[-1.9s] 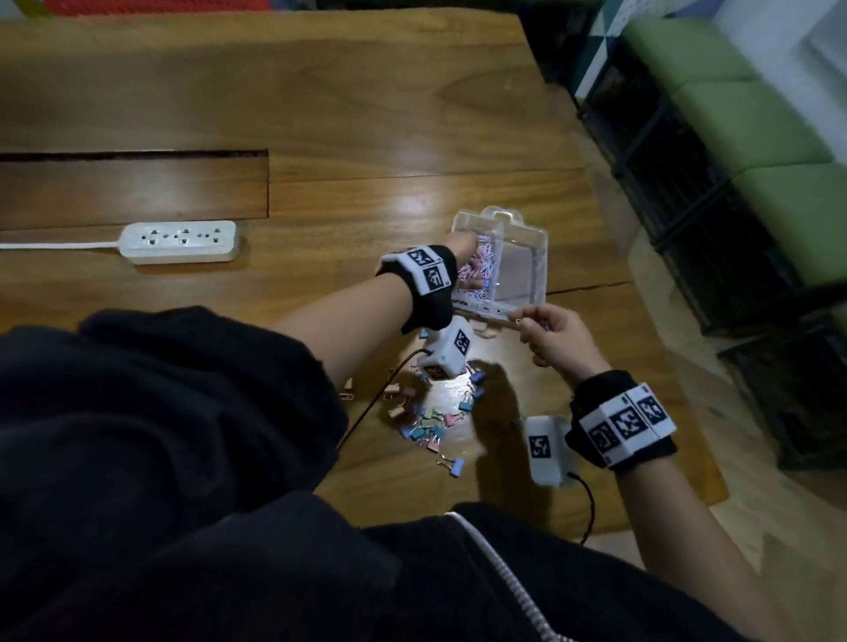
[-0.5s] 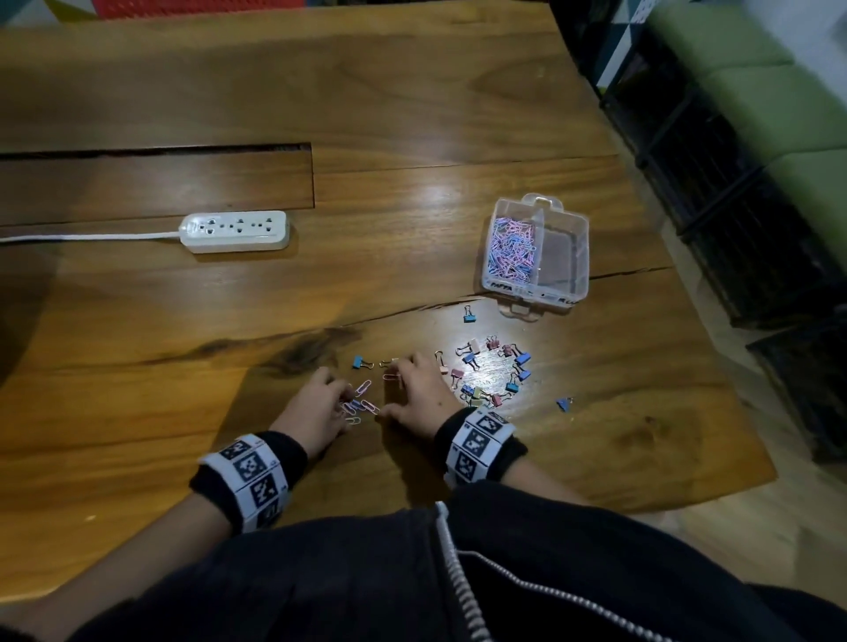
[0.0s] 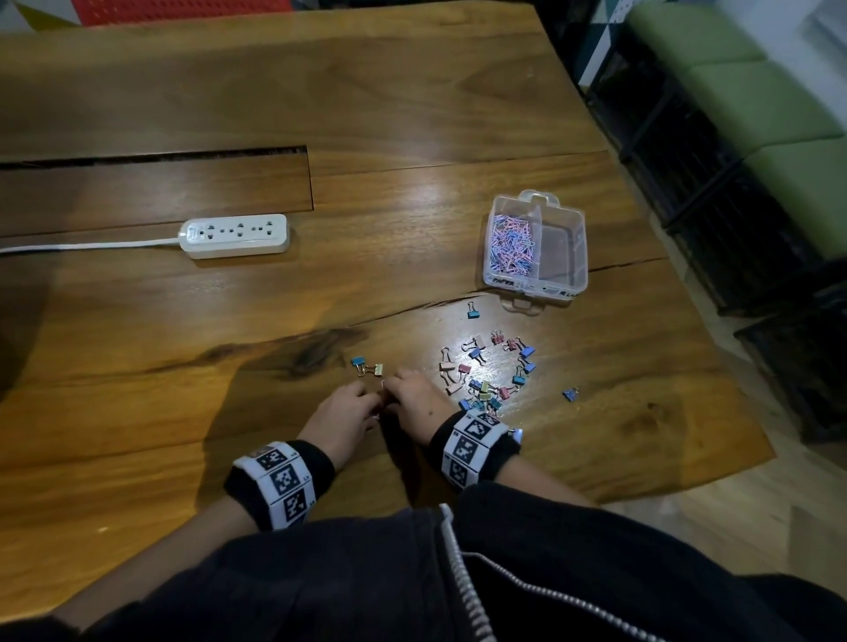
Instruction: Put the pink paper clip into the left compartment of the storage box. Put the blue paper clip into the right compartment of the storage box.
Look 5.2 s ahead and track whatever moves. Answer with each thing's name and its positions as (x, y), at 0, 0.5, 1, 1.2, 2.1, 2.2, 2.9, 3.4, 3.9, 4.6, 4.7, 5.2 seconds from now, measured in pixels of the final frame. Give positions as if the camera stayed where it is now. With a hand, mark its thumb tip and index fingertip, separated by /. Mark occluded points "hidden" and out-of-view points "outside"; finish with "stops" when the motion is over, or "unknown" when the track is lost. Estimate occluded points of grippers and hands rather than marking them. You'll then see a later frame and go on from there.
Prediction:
pink paper clip: (392, 385) (392, 385) (392, 385) (392, 385) (410, 405) (421, 397) hidden hidden hidden hidden hidden hidden
blue paper clip: hidden (381, 399) (381, 399) (381, 399) (372, 408) (382, 396) (456, 310) hidden hidden hidden hidden hidden
blue binder clip: (570, 394) (570, 394) (570, 394) (570, 394) (570, 394) (570, 394) (570, 394) (570, 394) (540, 381) (546, 373) (547, 372) (552, 366)
left hand: (379, 410)/(383, 395) (344, 382)/(349, 391) (366, 423)/(349, 423) (357, 409)/(347, 422) (383, 410)/(371, 404) (382, 404)/(375, 411) (470, 301)/(477, 295) (516, 253)/(530, 250) (370, 383)/(370, 355) (451, 365)/(455, 342) (455, 363)/(469, 330) (459, 362)/(460, 340)
right hand: (388, 405)/(381, 391) (413, 397)/(406, 388) (426, 357)/(421, 368) (413, 376)/(401, 378) (411, 407)/(415, 406) (422, 406)/(418, 393) (530, 236)/(528, 218) (584, 336)/(577, 323) (537, 393)/(529, 365) (524, 376)/(525, 370) (528, 378)/(529, 375) (547, 376)/(545, 366)

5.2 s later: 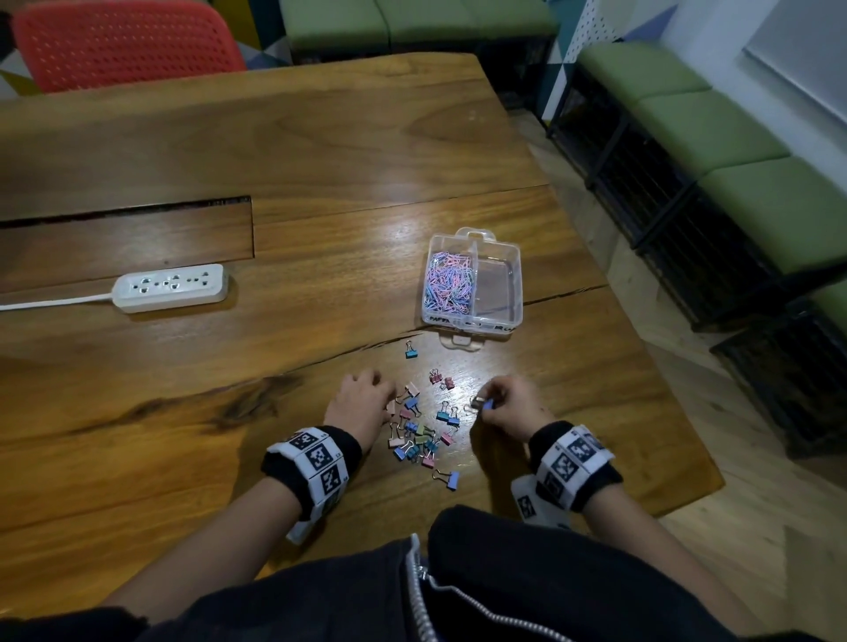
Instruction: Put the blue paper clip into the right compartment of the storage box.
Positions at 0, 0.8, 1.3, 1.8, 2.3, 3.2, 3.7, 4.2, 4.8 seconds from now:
blue binder clip: (487, 404) (508, 299) hidden hidden hidden hidden hidden hidden hidden
left hand: (392, 405)/(396, 382) (392, 403)/(398, 397) (499, 295)/(499, 288) (400, 353)/(416, 342) (413, 400)/(428, 390) (392, 418)/(396, 418) (393, 412)/(398, 410) (384, 439)/(388, 431) (499, 291)/(504, 284)
right hand: (484, 414)/(478, 405) (443, 385)/(425, 367) (488, 398)/(486, 397) (513, 337)/(511, 334) (471, 419)/(453, 384) (491, 374)/(487, 374) (462, 434)/(457, 405) (486, 362)/(486, 356) (478, 436)/(470, 410)

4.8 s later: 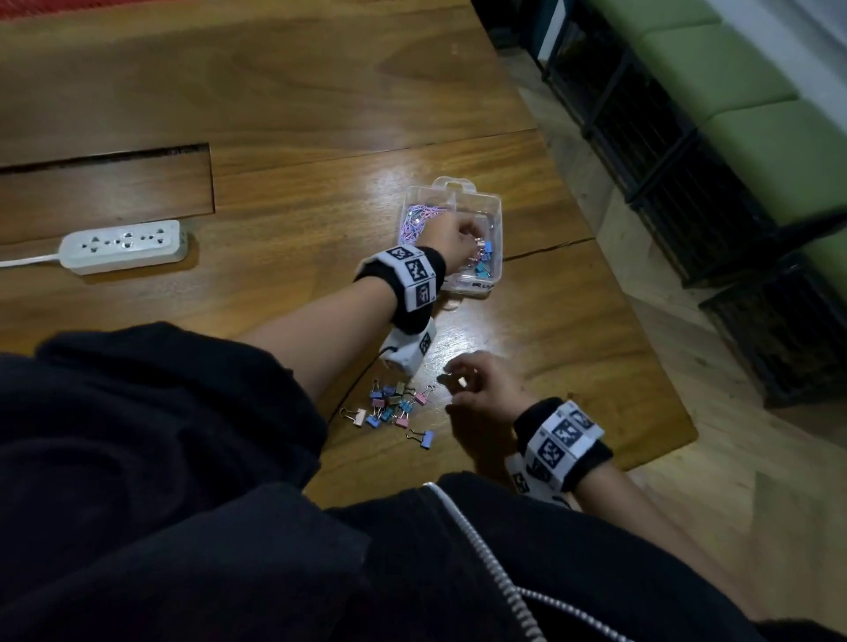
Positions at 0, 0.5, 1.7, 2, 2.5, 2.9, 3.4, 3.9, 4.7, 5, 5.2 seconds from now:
lavender binder clip: (426, 438) (426, 438) (426, 438) (426, 438) (426, 411) hidden hidden hidden hidden hidden hidden
left hand: (475, 245)/(481, 237) (371, 397)/(398, 373) (375, 422)/(389, 396) (378, 421)/(391, 400) (392, 419)/(396, 401) (387, 407)/(393, 395) (385, 400)/(389, 388) (480, 255)/(491, 252) (471, 380)/(472, 376) (478, 344)/(482, 339) (484, 249)/(480, 244)
right hand: (452, 395)/(444, 369) (416, 396)/(398, 383) (481, 229)/(483, 227) (426, 411)/(411, 365) (425, 414)/(413, 392) (416, 418)/(402, 400) (437, 411)/(433, 397) (462, 403)/(462, 391) (492, 401)/(492, 393) (494, 403)/(495, 393) (491, 397)/(489, 388)

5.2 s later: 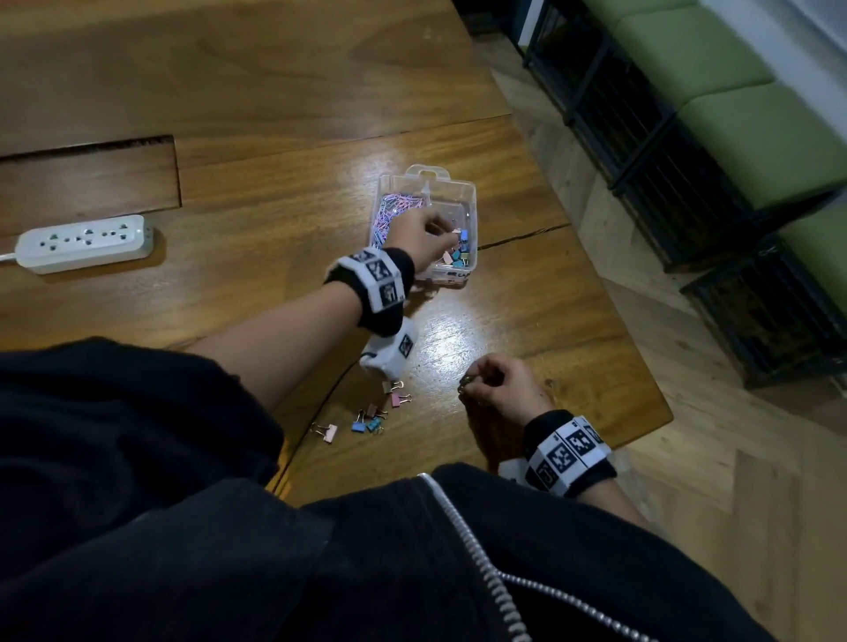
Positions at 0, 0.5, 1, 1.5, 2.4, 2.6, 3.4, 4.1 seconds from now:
light blue binder clip: (359, 426) (359, 426) (360, 434) (337, 430) (295, 421) hidden hidden hidden
pale yellow binder clip: (389, 387) (389, 387) (399, 400) (408, 414) hidden hidden hidden hidden
left hand: (456, 238)/(453, 232) (353, 379)/(366, 345) (357, 435)/(382, 399) (367, 445)/(368, 425) (296, 437)/(311, 419) (300, 434)/(305, 427) (357, 336)/(361, 330) (432, 265)/(448, 258)
right hand: (468, 386)/(466, 377) (457, 241)/(460, 227) (396, 406)/(380, 385) (400, 421)/(389, 397) (429, 357)/(423, 354) (440, 258)/(437, 253) (375, 425)/(364, 414) (460, 409)/(455, 397)

